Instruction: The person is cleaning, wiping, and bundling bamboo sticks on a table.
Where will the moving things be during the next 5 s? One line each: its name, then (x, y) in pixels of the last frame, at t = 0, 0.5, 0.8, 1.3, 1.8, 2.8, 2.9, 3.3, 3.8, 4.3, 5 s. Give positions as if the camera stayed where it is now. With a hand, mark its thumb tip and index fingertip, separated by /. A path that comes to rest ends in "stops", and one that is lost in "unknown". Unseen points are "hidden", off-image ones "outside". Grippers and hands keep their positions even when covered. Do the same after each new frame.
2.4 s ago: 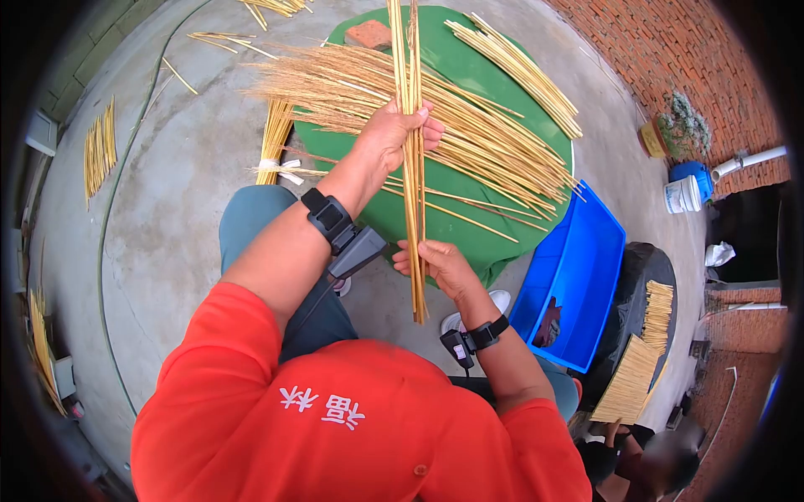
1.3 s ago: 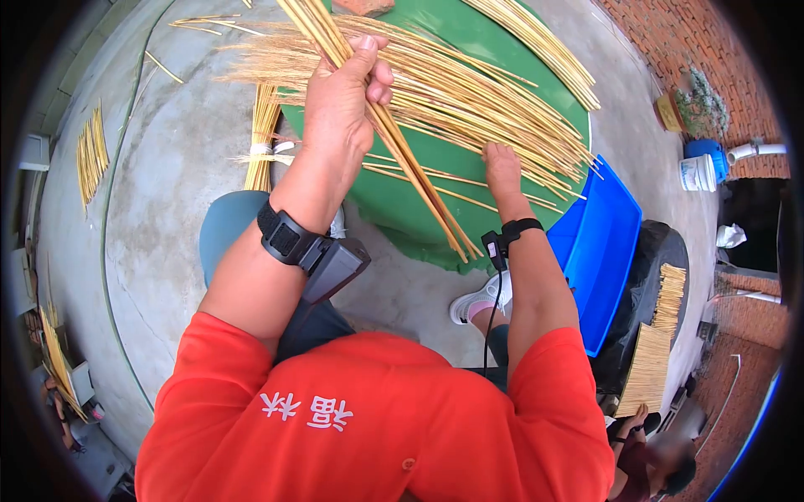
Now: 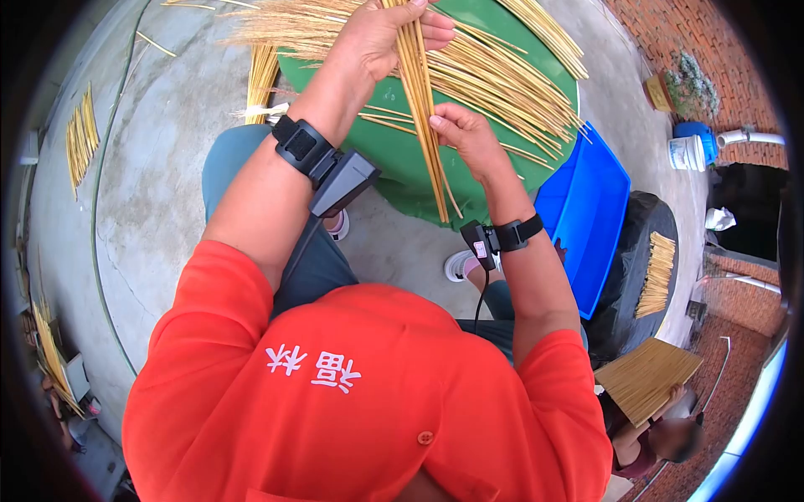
bundle of bamboo sticks: (412, 56) (362, 46) (363, 42) (362, 46) (366, 43) (394, 28) (397, 27) (406, 30) (386, 37) (347, 46) (367, 40)
curved bamboo stick: (433, 125) (402, 98) (396, 86) (397, 87) hidden hidden hidden hidden hidden hidden hidden
thin bamboo stick: hidden hidden hidden hidden (491, 89) (438, 56) (438, 58) (429, 41) hidden hidden hidden
left hand: (422, 2)/outside outside outside outside outside unknown
right hand: (432, 115)/(422, 116) (467, 108)/(472, 103) (472, 97)/(473, 90) (459, 96)/(465, 93) (474, 78)/(481, 78) (452, 76)/(439, 89) (450, 78)/(439, 89) (436, 46)/(423, 56) (463, 94)/(436, 111) (423, 158)/(427, 151) (456, 109)/(461, 106)

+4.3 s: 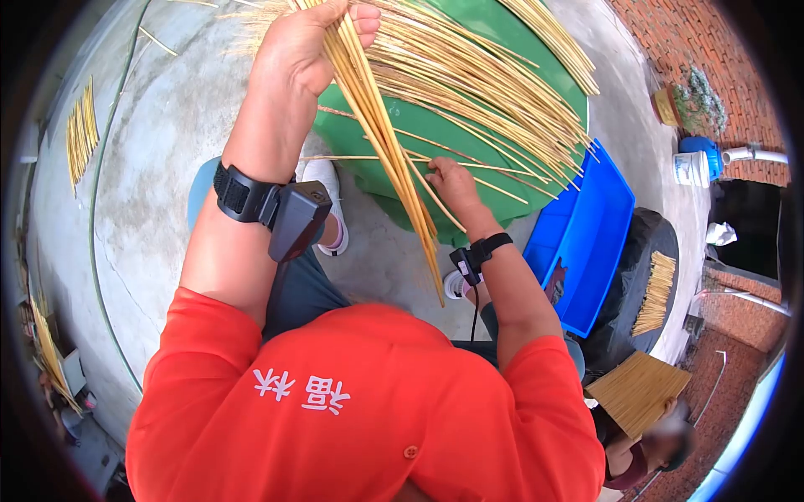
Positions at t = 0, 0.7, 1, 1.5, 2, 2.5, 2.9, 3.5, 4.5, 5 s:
bundle of bamboo sticks: (349, 63) (372, 59) (378, 60) (392, 51) (410, 51) (438, 93) (399, 79) (368, 50) stops
thin bamboo stick: hidden hidden (492, 110) (534, 51) (454, 75) (460, 102) hidden hidden hidden hidden
left hand: (332, 3)/(343, 5) (381, 11)/(383, 13) (386, 11)/(388, 13) (400, 7)/(401, 10) (419, 15)/(428, 11) (459, 39)/(465, 38) (428, 5)/(412, 24) outside/(389, 3) stops
right hand: (427, 178)/(431, 170) (463, 126)/(469, 123) (495, 110)/(501, 111) (544, 96)/(539, 108) (467, 153)/(468, 165) (449, 110)/(438, 122) (435, 136)/(427, 151) (479, 131)/(484, 130) (482, 121)/(487, 117) (474, 131)/(483, 123)

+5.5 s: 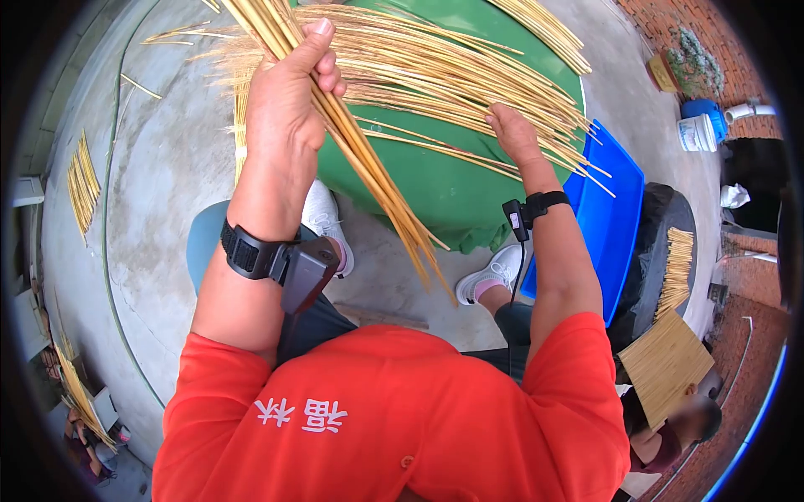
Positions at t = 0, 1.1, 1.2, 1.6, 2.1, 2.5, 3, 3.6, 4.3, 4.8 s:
bundle of bamboo sticks: (320, 90) (559, 231) (616, 247) (624, 146) (606, 197) (584, 127) (594, 133) (571, 121) (567, 73) (603, 132)
left hand: (327, 17)/(329, 28) (728, 199)/(706, 118) unknown
right hand: (486, 115)/(493, 113) (479, 209)/(491, 189) (537, 192)/(545, 183) (546, 129)/(559, 100) (590, 116)/(589, 97) (501, 135)/(520, 106) (508, 135)/(521, 111) (485, 138)/(505, 100) (476, 146)/(501, 126) (525, 196)/(529, 193)

